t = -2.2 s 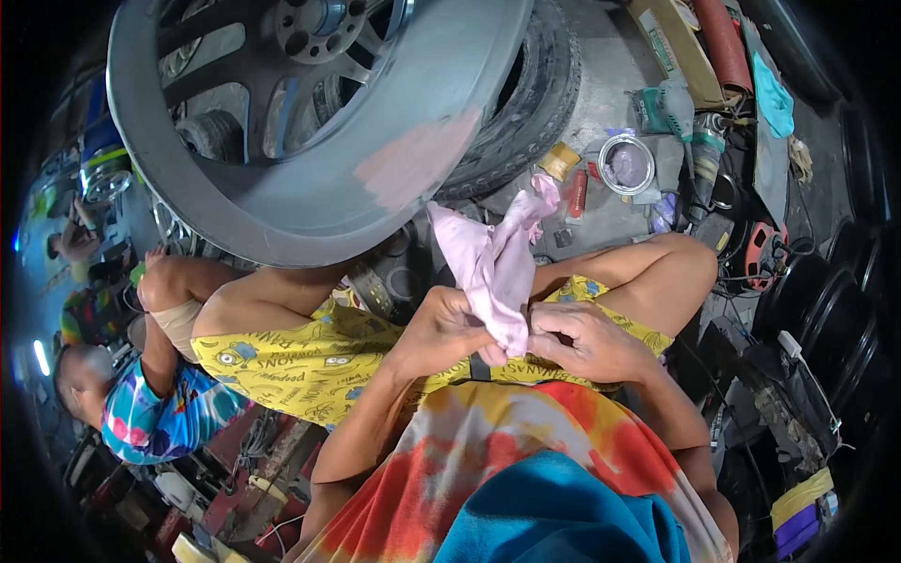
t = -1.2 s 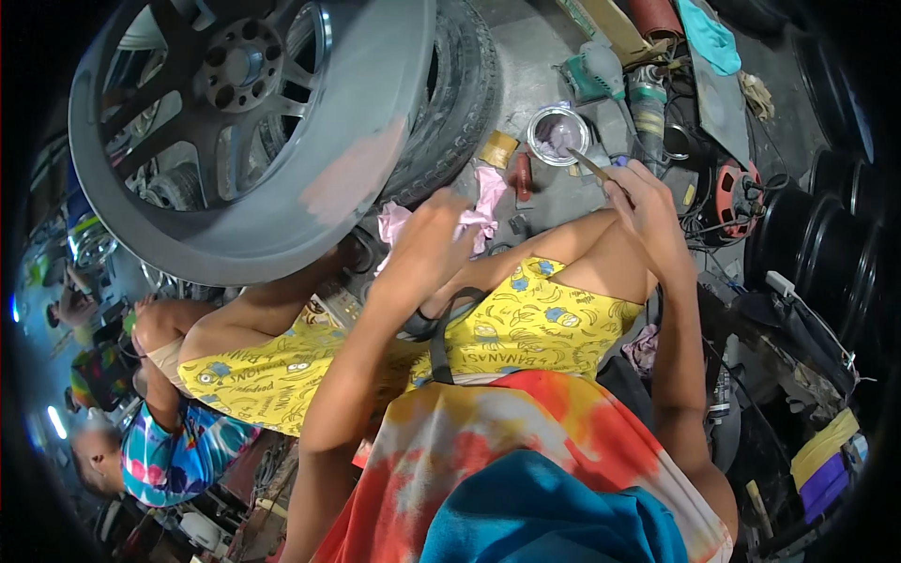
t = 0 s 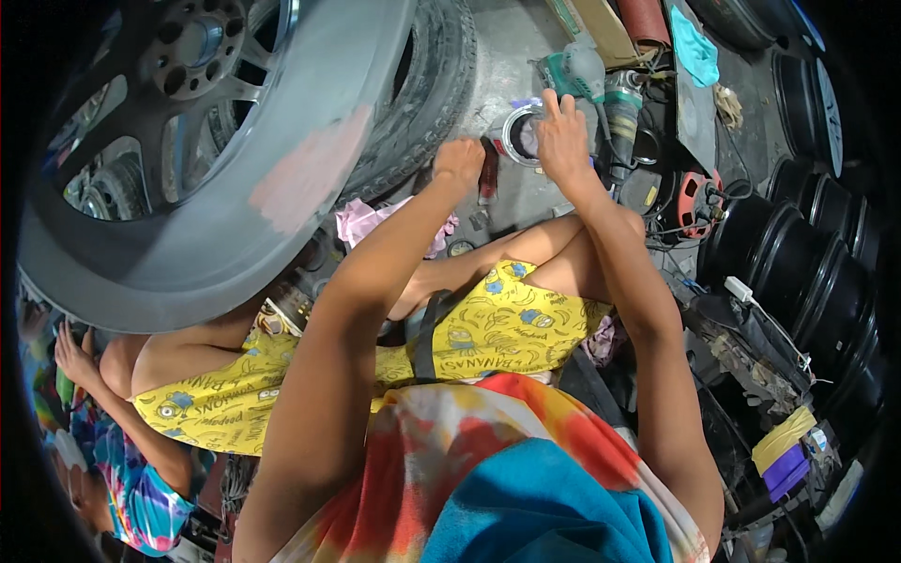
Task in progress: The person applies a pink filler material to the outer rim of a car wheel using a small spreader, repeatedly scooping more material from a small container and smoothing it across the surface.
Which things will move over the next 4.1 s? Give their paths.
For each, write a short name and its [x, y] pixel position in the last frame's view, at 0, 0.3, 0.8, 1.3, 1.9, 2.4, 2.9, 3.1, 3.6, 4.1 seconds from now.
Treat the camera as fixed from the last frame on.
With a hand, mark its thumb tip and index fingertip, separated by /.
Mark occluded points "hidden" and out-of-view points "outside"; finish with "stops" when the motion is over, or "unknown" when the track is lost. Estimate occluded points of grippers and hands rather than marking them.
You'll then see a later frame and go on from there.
small metal spreader blade: [548, 131] [544, 125] [563, 129] [545, 162] [515, 178] [501, 191] [485, 200] [494, 197] [567, 142] hidden
yellow sandpaper square: [469, 172] [469, 180] [464, 144] [488, 145] [487, 152] [483, 155] [460, 157] [436, 155] [464, 170] [459, 159]
left hand: [465, 158]/[465, 145] [455, 167]/[454, 152] [452, 125]/[452, 120] [466, 114]/[486, 123] [467, 115]/[488, 133] [469, 114]/[488, 132] [446, 122]/[465, 140] [427, 131]/[442, 145] [452, 164]/[463, 164] [441, 148]/[452, 154]
right hand: [541, 126]/[546, 131] [551, 135]/[554, 131] [586, 131]/[584, 133] [585, 168]/[570, 154] [537, 218]/[539, 196] [515, 226]/[519, 198] [511, 230]/[507, 209] [527, 219]/[524, 204] [582, 146]/[581, 144] [538, 123]/[542, 126]

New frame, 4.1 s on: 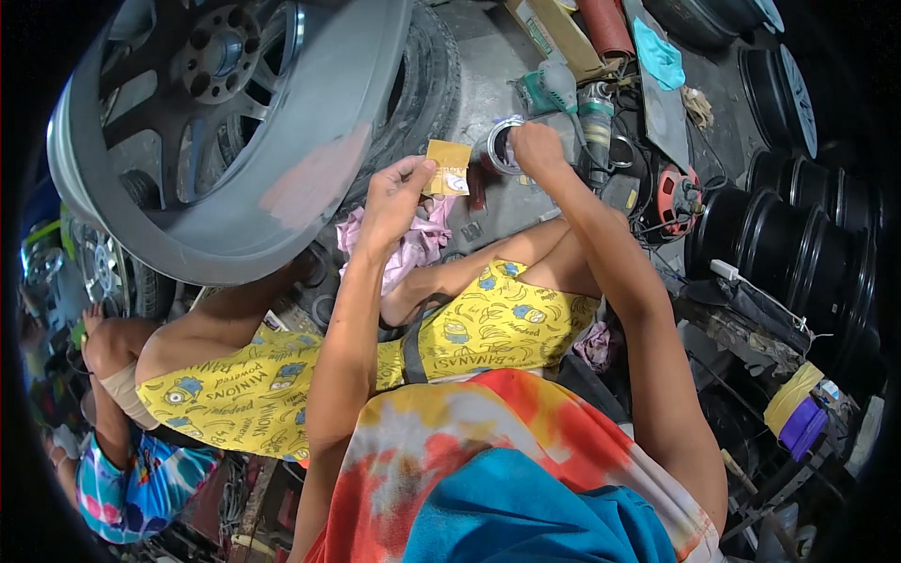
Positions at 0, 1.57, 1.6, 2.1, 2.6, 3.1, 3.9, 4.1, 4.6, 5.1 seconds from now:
small metal spreader blade: hidden [515, 158] [515, 160] [504, 195] [501, 175] [490, 170] [502, 178] [536, 175] [531, 165] [523, 166]
yellow sandpaper square: [448, 167] [491, 139] [491, 139] [481, 144] [484, 150] [479, 151] [453, 151] [454, 176] hidden hidden
left hand: [432, 160]/[442, 165] [470, 101]/[478, 123] [476, 104]/[482, 124] [470, 110]/[474, 124] [469, 118]/[482, 130] [460, 124]/[475, 138] [436, 127]/[449, 138] [436, 165]/[447, 174] [474, 184]/[456, 171] [471, 194]/[459, 185]
right hand: [518, 138]/[522, 140] [540, 175]/[533, 159] [538, 177]/[530, 162] [531, 202]/[519, 189] [521, 196]/[524, 181] [499, 205]/[502, 180] [524, 195]/[512, 186] [539, 187]/[533, 179] [535, 178]/[533, 174] [526, 178]/[524, 175]

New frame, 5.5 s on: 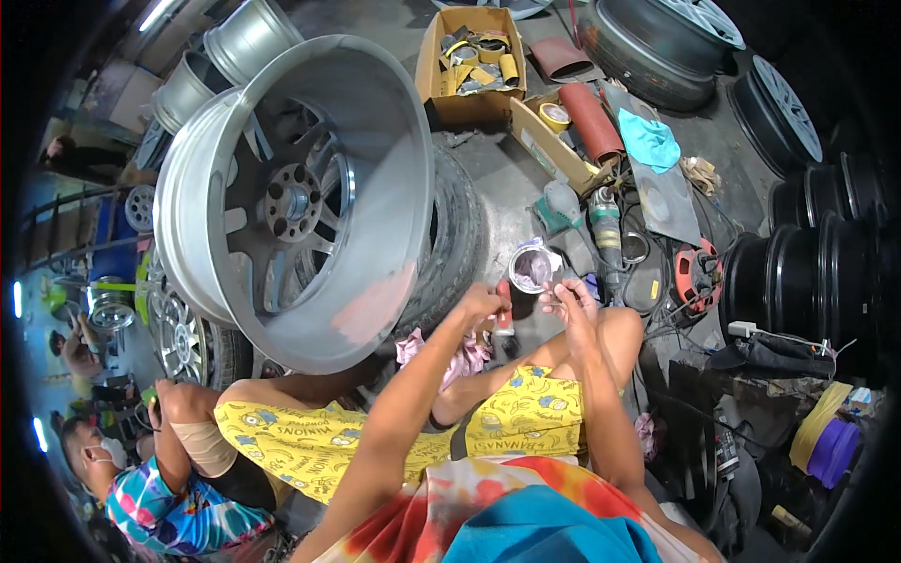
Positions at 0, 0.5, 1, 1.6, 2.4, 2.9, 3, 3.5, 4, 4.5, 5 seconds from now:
small metal spreader blade: [546, 280] [561, 261] [540, 272] [522, 287] [523, 276] [544, 280] [540, 287] [540, 281] [526, 287] [570, 267] [560, 274]
red hardener tube: [504, 305] [468, 267] [426, 309] [437, 375] [453, 372] [441, 403] [440, 405] [445, 471] [474, 428] [488, 394] [487, 340]
left hand: [507, 297]/[501, 301] [496, 249]/[495, 244] [497, 234]/[458, 253] [503, 241]/[461, 251] [486, 242]/[471, 238] [467, 295]/[483, 271] [468, 297]/[483, 268] [484, 294]/[496, 284] [500, 290]/[509, 269] [502, 271]/[509, 251] [542, 278]/[536, 259]
right hand: [555, 283]/[554, 279] [566, 276]/[564, 270] [552, 288]/[553, 277] [549, 300]/[549, 285] [554, 290]/[534, 278] [565, 293]/[556, 277] [561, 298]/[554, 280] [555, 300]/[551, 282] [543, 306]/[536, 288] [579, 284]/[568, 276] [568, 292]/[556, 297]

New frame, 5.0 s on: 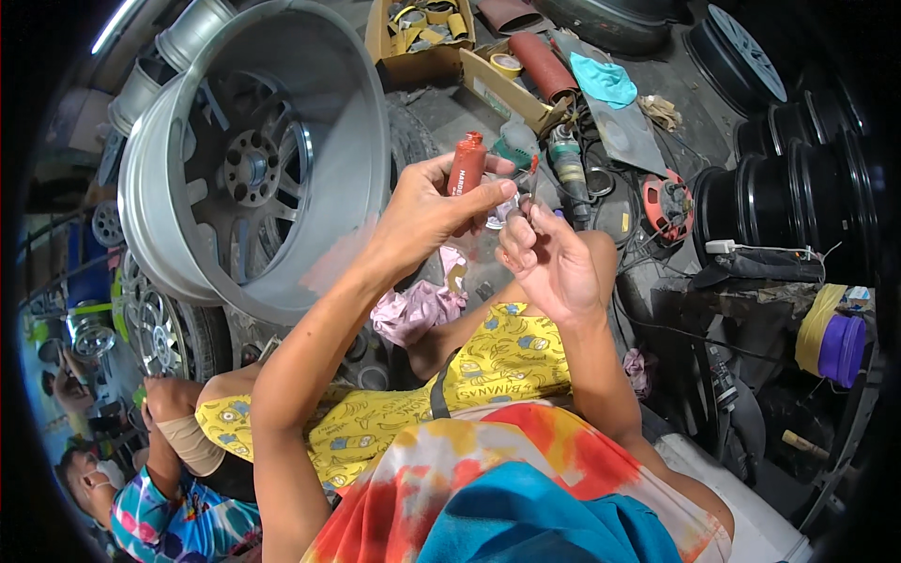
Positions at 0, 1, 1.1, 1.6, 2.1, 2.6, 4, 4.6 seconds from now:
small metal spreader blade: [532, 186] [537, 225] [533, 221] [526, 228] [474, 246] [408, 255] [406, 267] [395, 250]
yellow sandpaper square: [455, 277] [455, 277] [455, 275] [456, 265] [391, 233] [246, 346] [171, 381] [164, 366]
red hardener tube: [466, 172] [493, 251] [513, 251] stops
left hand: [515, 184]/[507, 173] [498, 253]/[490, 256] [488, 255]/[478, 255] [456, 270]/[447, 261] [413, 196]/[415, 211] [360, 195]/[366, 204] [332, 192]/[346, 196] [331, 188]/[341, 187]
right hand: [543, 203]/[532, 209] [551, 234]/[545, 234] [550, 232]/[544, 231] [539, 230]/[530, 232] [503, 269]/[498, 246] [444, 279]/[430, 251] [425, 281]/[414, 259] [427, 258]/[413, 233]

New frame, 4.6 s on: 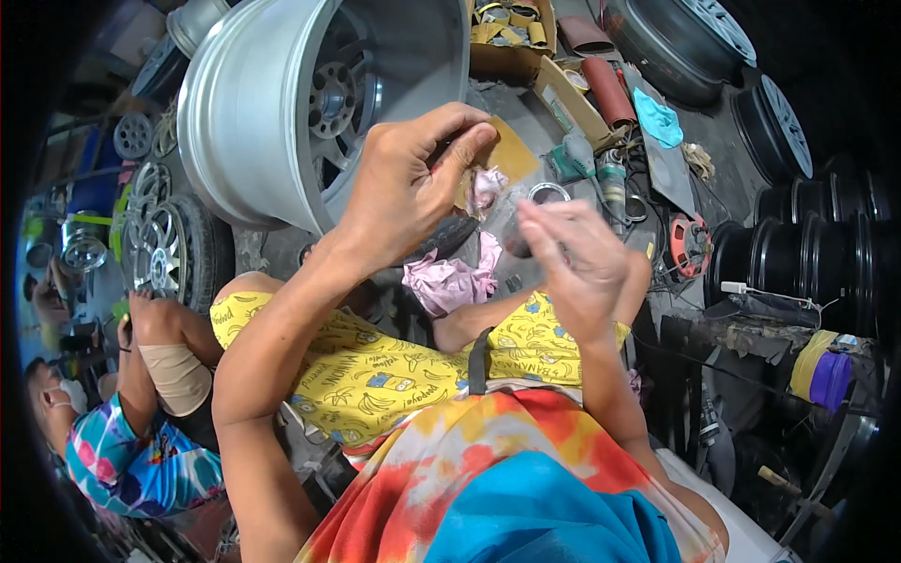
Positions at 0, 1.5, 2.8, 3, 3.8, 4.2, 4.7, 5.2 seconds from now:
small metal spreader blade: [507, 208] [516, 213] [510, 206] [527, 194] [523, 193] [516, 195] [509, 221] [508, 222]
yellow sandpaper square: [497, 165] [485, 167] [492, 172] [488, 172] [481, 161] [494, 168] [485, 170] [474, 156]
right hand: [532, 224]/[533, 197] [537, 245]/[540, 220] [530, 229]/[525, 204] [543, 219]/[540, 195] [525, 224]/[529, 196] [530, 210]/[526, 190] [520, 237]/[510, 218] [531, 246]/[534, 223]

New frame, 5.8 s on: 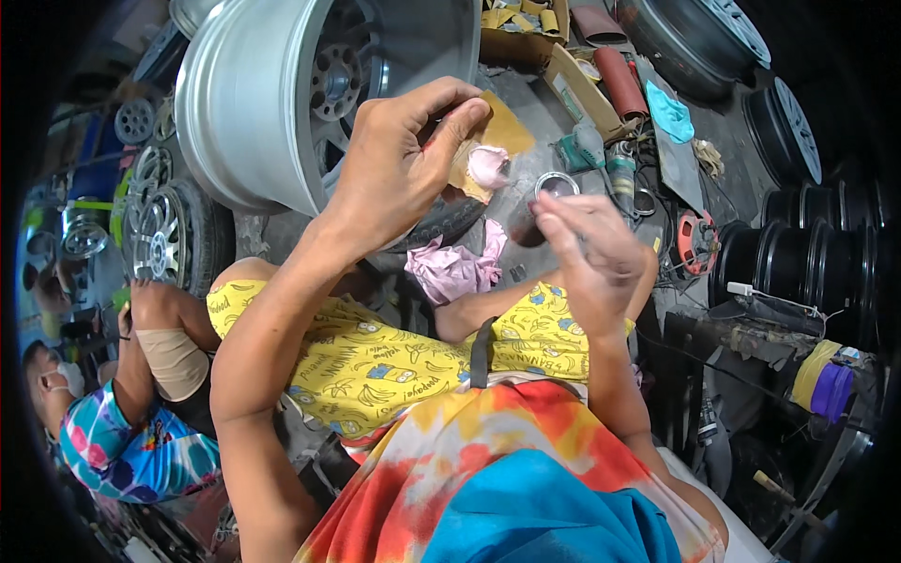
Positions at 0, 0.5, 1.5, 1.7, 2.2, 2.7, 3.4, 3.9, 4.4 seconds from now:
small metal spreader blade: [520, 191] [525, 183] [524, 198] [509, 203] [526, 185] [529, 182] [510, 221] [519, 206] [519, 189]
yellow sandpaper square: [490, 145] [504, 157] [486, 147] [485, 147] [502, 157] [497, 155] [451, 93] [474, 119] [494, 164]
left hand: [483, 107]/[481, 110] [496, 120]/[495, 124] [483, 110]/[488, 129] [481, 108]/[481, 117] [495, 122]/[491, 126] [492, 113]/[495, 135] [429, 47]/[438, 49] [472, 73]/[471, 88] [514, 126]/[502, 155]
right hand: [539, 216]/[541, 188] [541, 200]/[537, 177] [537, 238]/[539, 213] [527, 226]/[528, 202] [541, 206]/[538, 183] [536, 213]/[541, 183] [534, 226]/[524, 221] [538, 215]/[530, 214] [551, 220]/[556, 197]

